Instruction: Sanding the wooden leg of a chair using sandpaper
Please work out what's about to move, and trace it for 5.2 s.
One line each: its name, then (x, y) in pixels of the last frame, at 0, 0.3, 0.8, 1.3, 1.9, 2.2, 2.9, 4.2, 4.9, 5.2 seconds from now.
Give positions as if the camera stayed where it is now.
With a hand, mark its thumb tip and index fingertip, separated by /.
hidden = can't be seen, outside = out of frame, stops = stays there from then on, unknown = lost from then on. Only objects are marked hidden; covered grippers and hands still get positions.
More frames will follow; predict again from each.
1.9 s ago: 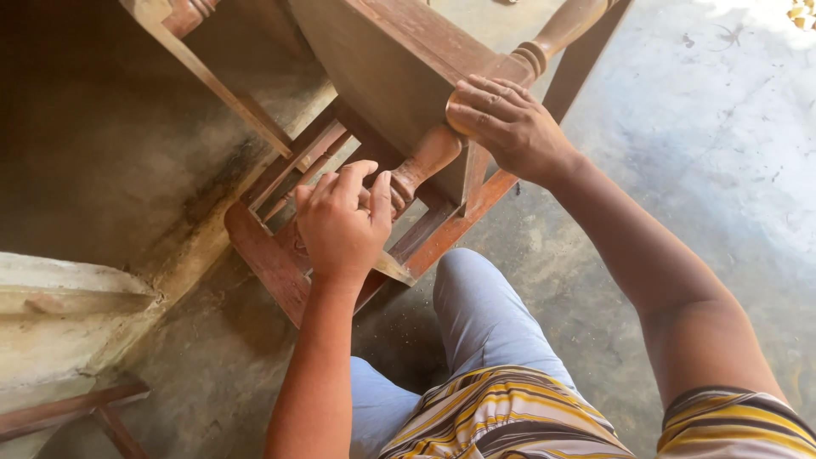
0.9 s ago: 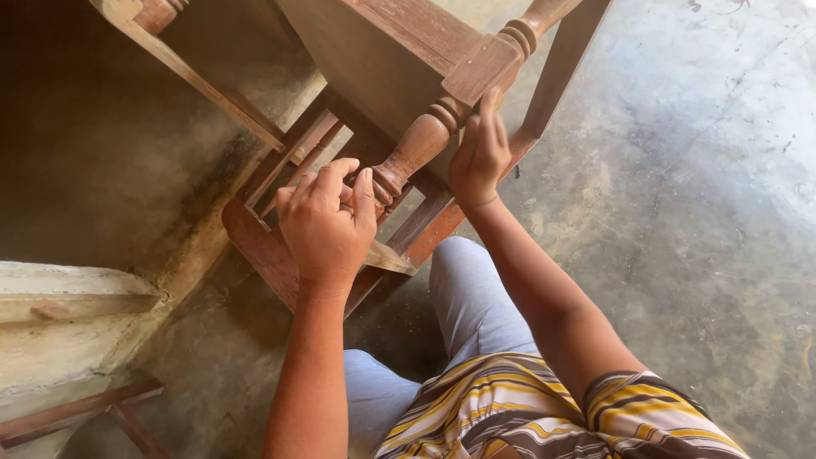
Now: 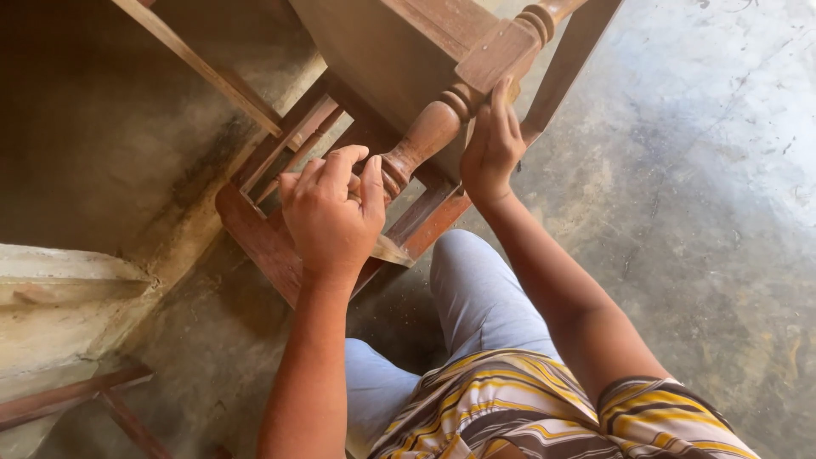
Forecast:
round brown sandpaper disc: (510, 92) (508, 95) (545, 46) (503, 90) (526, 107) (519, 92) (498, 108) (518, 75) (499, 89) (496, 96)
right hand: (497, 98)/(509, 70) (494, 98)/(507, 69) (520, 71)/(528, 44) (490, 111)/(506, 79) (548, 105)/(532, 112) (502, 100)/(520, 67) (495, 109)/(506, 80) (501, 91)/(501, 68) (492, 101)/(497, 74) (488, 105)/(494, 78)

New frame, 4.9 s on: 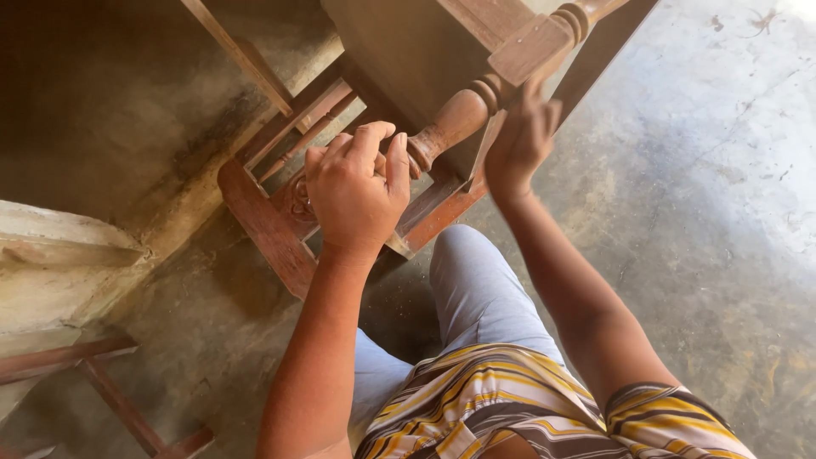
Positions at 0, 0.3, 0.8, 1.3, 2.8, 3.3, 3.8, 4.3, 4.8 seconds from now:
round brown sandpaper disc: (533, 87) (529, 94) (561, 78) (529, 96) (554, 75) (569, 53) (579, 49) (588, 33) (564, 59)
right hand: (524, 99)/(533, 71) (520, 103)/(529, 76) (544, 88)/(553, 62) (522, 107)/(536, 78) (545, 82)/(553, 56) (554, 77)/(557, 49) (562, 67)/(571, 41) (563, 61)/(571, 34) (552, 81)/(567, 53)

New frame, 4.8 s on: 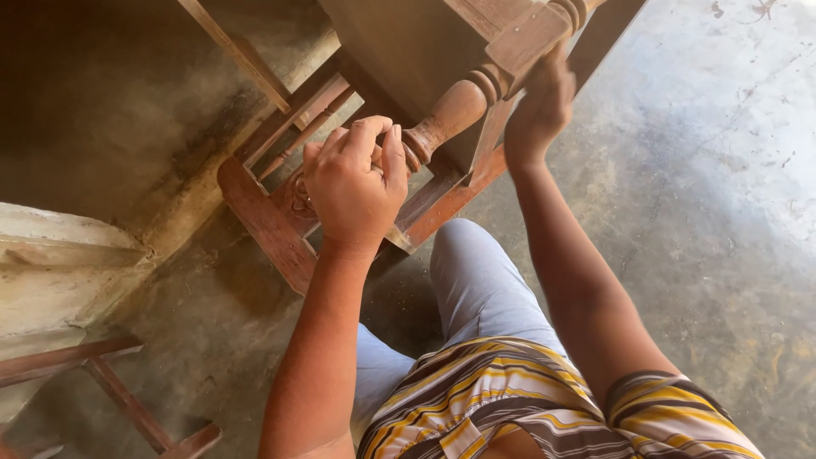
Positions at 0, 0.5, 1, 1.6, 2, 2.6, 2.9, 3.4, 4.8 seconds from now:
round brown sandpaper disc: (556, 54) (531, 72) (565, 67) (540, 105) (532, 117) (525, 102) (532, 88) (532, 86) (551, 58)
right hand: (545, 76)/(558, 47) (517, 93)/(531, 63) (559, 64)/(543, 56) (545, 110)/(543, 102) (551, 117)/(543, 108) (535, 102)/(525, 89) (520, 89)/(539, 65) (515, 97)/(521, 74) (547, 68)/(534, 62)

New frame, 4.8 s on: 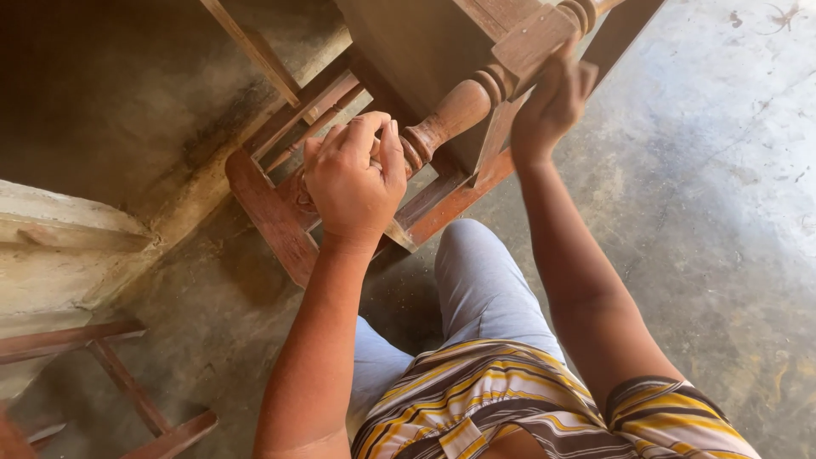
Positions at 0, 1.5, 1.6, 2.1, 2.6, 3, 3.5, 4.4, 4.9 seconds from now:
round brown sandpaper disc: (566, 54) (589, 50) (555, 64) (530, 79) (556, 52) (534, 79) (584, 40) (549, 74) (523, 95)
right hand: (561, 64)/(548, 58) (583, 56)/(582, 43) (543, 79)/(550, 52) (523, 90)/(526, 67) (534, 80)/(542, 50) (531, 83)/(530, 59) (566, 54)/(569, 29) (559, 74)/(539, 67) (530, 92)/(527, 88)

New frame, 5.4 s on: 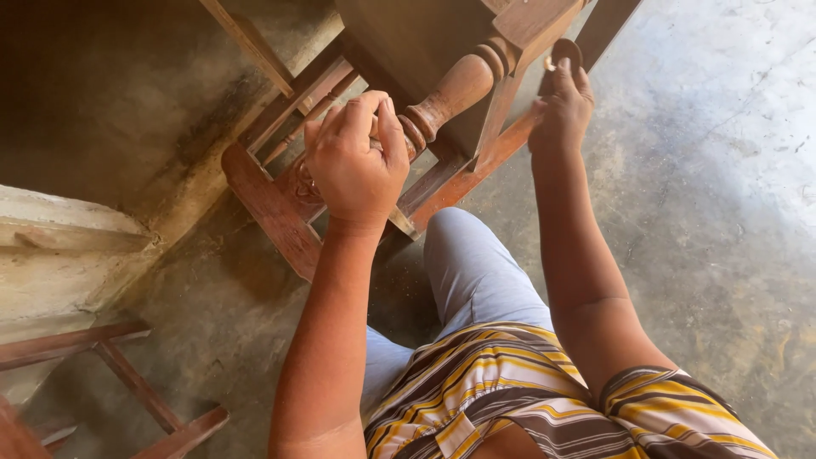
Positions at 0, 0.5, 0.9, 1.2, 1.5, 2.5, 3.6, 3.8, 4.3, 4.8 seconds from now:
round brown sandpaper disc: (562, 60) (536, 73) (563, 59) (550, 73) (527, 92) (531, 82) (550, 58) (548, 64) (548, 57) (620, 46)
left hand: (385, 107)/(386, 101) (362, 131)/(370, 127) (364, 134)/(370, 133) (371, 128)/(379, 127) (384, 117)/(391, 112) (376, 116)/(379, 109) (371, 118)/(372, 109) (368, 118)/(371, 110) (366, 119)/(369, 111) (374, 120)/(374, 113)
right hand: (568, 64)/(561, 55) (540, 71)/(535, 65) (559, 58)/(549, 55) (551, 70)/(538, 62) (530, 75)/(519, 93) (528, 80)/(528, 60) (542, 66)/(540, 46) (544, 64)/(537, 49) (546, 63)/(545, 47) (611, 38)/(610, 24)

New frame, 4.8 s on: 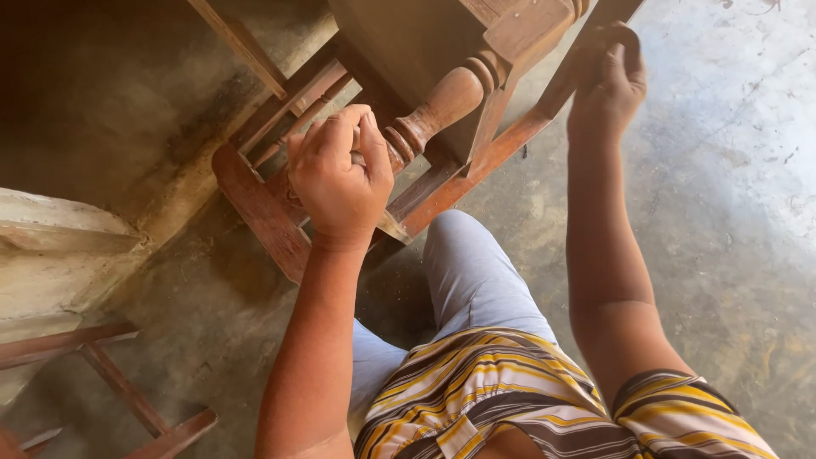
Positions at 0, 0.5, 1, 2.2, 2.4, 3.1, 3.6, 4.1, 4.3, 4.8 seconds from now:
round brown sandpaper disc: (616, 48) (537, 59) (532, 73) (561, 33) (550, 48) (551, 41) (560, 33) (594, 20) (541, 44) (551, 64)
right hand: (608, 40)/(606, 27) (530, 69)/(537, 44) (532, 70)/(527, 72) (541, 50)/(544, 27) (538, 62)/(530, 51) (534, 58)/(528, 51) (549, 48)/(556, 24) (577, 37)/(587, 9) (525, 61)/(533, 36) (548, 72)/(551, 55)

